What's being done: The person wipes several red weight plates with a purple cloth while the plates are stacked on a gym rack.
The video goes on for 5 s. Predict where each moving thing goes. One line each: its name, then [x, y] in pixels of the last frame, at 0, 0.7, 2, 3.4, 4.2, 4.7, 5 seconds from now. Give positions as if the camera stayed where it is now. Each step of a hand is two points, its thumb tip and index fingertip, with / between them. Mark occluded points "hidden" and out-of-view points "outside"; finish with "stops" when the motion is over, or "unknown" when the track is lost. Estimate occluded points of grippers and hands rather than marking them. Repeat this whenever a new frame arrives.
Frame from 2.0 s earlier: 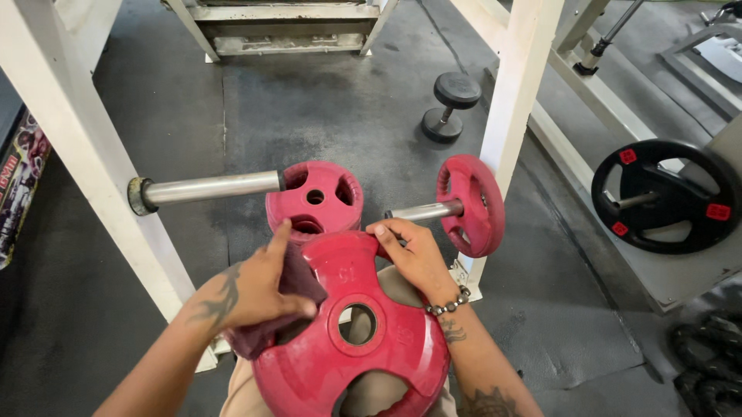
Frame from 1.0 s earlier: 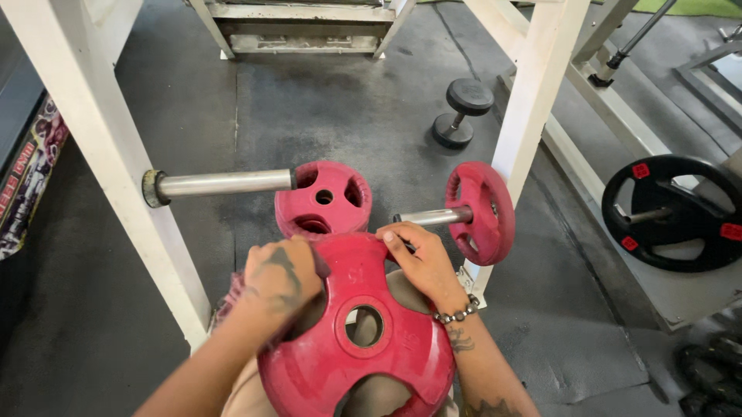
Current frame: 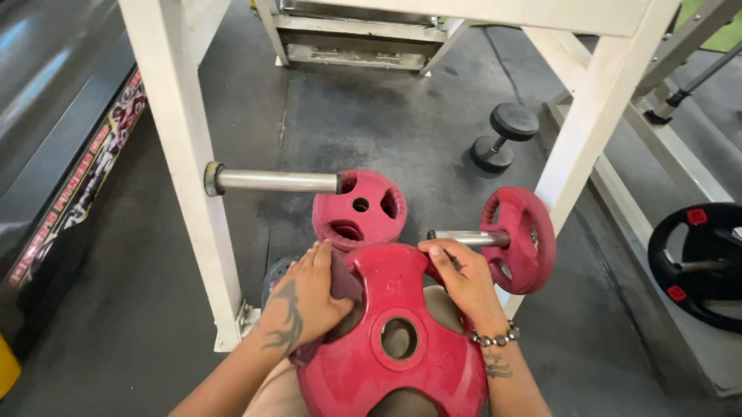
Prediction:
red weight plate: [397, 337] [393, 339] [427, 372] [419, 307] [425, 289] [409, 306] [411, 308]
purple cloth: [330, 295] [265, 345] [258, 367] [460, 241] [331, 255] [425, 245] [440, 261]
left hand: [343, 299]/[329, 244] [275, 313]/[277, 298] [299, 369]/[294, 339] [498, 293]/[462, 221] [362, 296]/[341, 215] [538, 371]/[527, 211] [391, 234]/[393, 197]
right hand: [432, 247]/[419, 248] [473, 248]/[470, 236] [508, 382]/[535, 349] [492, 280]/[523, 244] [485, 279]/[512, 244] [505, 312]/[574, 246] [489, 304]/[527, 257]

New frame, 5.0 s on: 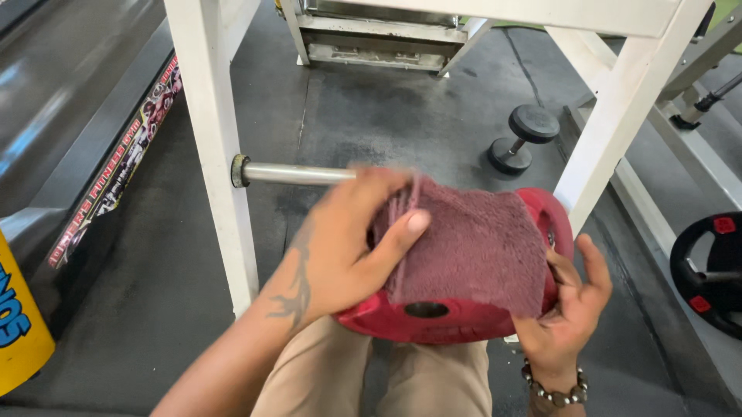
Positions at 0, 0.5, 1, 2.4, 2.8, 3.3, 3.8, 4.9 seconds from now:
red weight plate: [431, 295] [436, 298] [434, 291] [453, 289] [450, 288] [437, 282] [443, 282] [445, 283]
purple cloth: [464, 246] [452, 254] [423, 257] [543, 341] [562, 309] [478, 269] [510, 276] [568, 320]
left hand: [419, 219]/[419, 187] [399, 239]/[400, 210] [382, 242]/[370, 178] [386, 251]/[396, 240] [385, 253]/[394, 240] stops
right hand: [507, 297]/[546, 252] [488, 405]/[497, 237] [415, 306]/[412, 193] [504, 338]/[492, 368] [513, 318]/[551, 263] [463, 286]/[472, 219] [490, 300]/[514, 229] [534, 321]/[562, 273]

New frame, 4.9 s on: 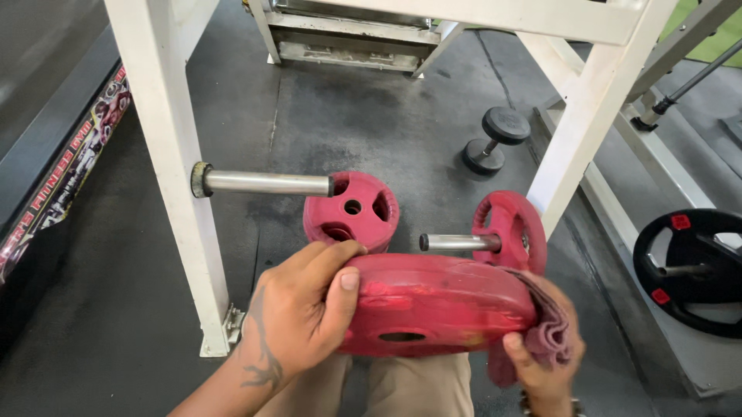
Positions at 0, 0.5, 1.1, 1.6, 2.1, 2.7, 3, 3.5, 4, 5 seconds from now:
red weight plate: [417, 305] [397, 305] [406, 301] [407, 296] [395, 299] [399, 303] [399, 303] [380, 303] [389, 302] [394, 302]
purple cloth: [543, 331] [480, 296] [536, 310] [524, 328] [468, 285] [532, 303] [534, 309] [426, 295] [438, 282] [479, 285]
left hand: [349, 274]/[361, 251] [353, 277]/[361, 252] [346, 267]/[356, 246] [341, 259]/[352, 237] [337, 267]/[349, 245] [337, 273]/[349, 253] stops
right hand: [509, 333]/[536, 283] [461, 323]/[483, 246] [492, 324]/[536, 275] [492, 327]/[526, 282] [453, 298]/[453, 228] [488, 323]/[531, 262] [487, 321]/[526, 267] [423, 301]/[416, 238] [430, 321]/[423, 236] [459, 332]/[466, 245]

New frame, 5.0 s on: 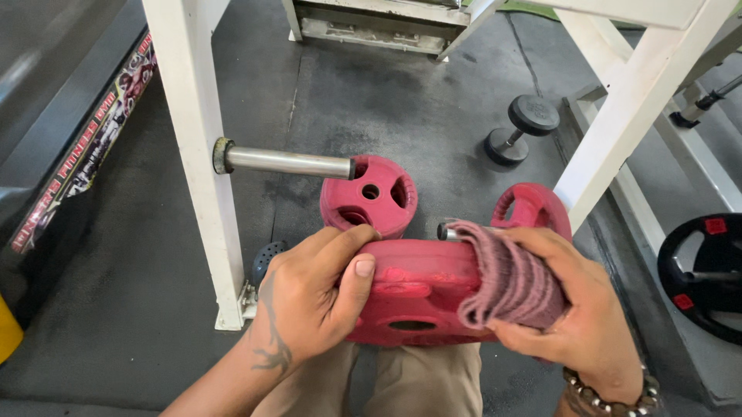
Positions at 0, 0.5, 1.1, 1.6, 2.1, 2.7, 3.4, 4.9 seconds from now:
red weight plate: [423, 293] [431, 298] [430, 292] [420, 292] [427, 292] [425, 293] [401, 295] [419, 307]
purple cloth: [510, 280] [546, 303] [472, 271] [476, 271] [513, 269] [554, 306] [432, 261] [462, 270]
left hand: [364, 259]/[373, 236] [362, 268]/[374, 241] [362, 255]/[374, 230] [360, 257]/[369, 234] [362, 254]/[371, 230] [362, 258]/[369, 232] [358, 251]/[367, 226] [393, 306]/[389, 220]
right hand: [486, 328]/[499, 238] [516, 342]/[541, 263] [465, 299]/[459, 225] [462, 318]/[444, 235] [497, 321]/[479, 228] [508, 319]/[545, 262] [396, 326]/[428, 212] [588, 290]/[589, 206]

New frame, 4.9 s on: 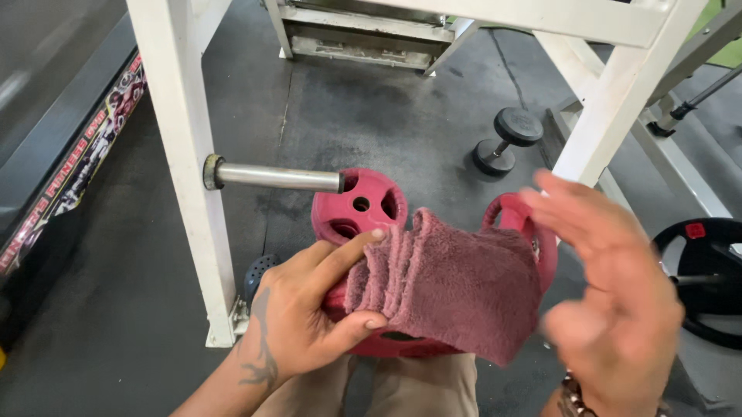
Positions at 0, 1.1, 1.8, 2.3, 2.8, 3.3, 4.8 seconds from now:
purple cloth: [446, 281] [457, 282] [466, 283] [462, 281] [459, 283] [455, 284] [441, 284]
left hand: [380, 318]/[376, 234] [495, 379]/[505, 247] [476, 352]/[460, 253] [468, 355]/[448, 259] [462, 355]/[449, 244] [462, 352]/[446, 235] [451, 355]/[427, 240]
right hand: [560, 298]/[561, 218] [579, 307]/[528, 225] [570, 288]/[517, 226] [564, 287]/[523, 230] [562, 285]/[522, 233] [559, 289]/[511, 255] [555, 286]/[517, 240]

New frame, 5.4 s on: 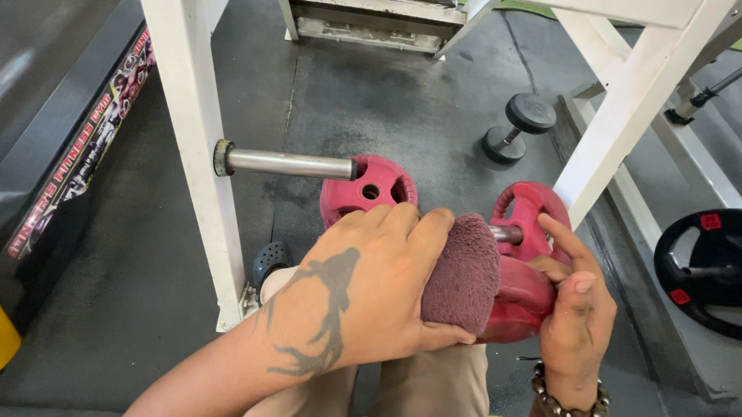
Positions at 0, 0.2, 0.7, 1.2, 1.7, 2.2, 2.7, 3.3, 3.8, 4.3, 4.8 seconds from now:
red weight plate: [431, 295] [432, 296] [434, 296] [439, 297] [432, 293] [429, 293] [429, 294] [431, 295] [425, 292] [440, 370] [435, 331]
purple cloth: [457, 273] [450, 272] [428, 273] [400, 273] [368, 270] [341, 274] [313, 283] [302, 290] [296, 296] [289, 347] [436, 328]
left hand: [470, 347]/[441, 232] [466, 343]/[437, 223] [448, 339]/[422, 219] [417, 331]/[394, 215] [382, 324]/[370, 221] [359, 322]/[354, 231] [342, 326]/[330, 238] [338, 326]/[321, 250] [333, 314]/[310, 254] [324, 320]/[320, 309] [418, 341]/[430, 291]
right hand: [586, 277]/[546, 224] [583, 276]/[546, 224] [583, 276]/[546, 224] [578, 275]/[543, 224] [578, 274]/[543, 221] [576, 271]/[545, 221] [576, 272]/[545, 222] [576, 276]/[546, 224] [574, 270]/[539, 224] [641, 367]/[535, 348] [601, 308]/[519, 292]

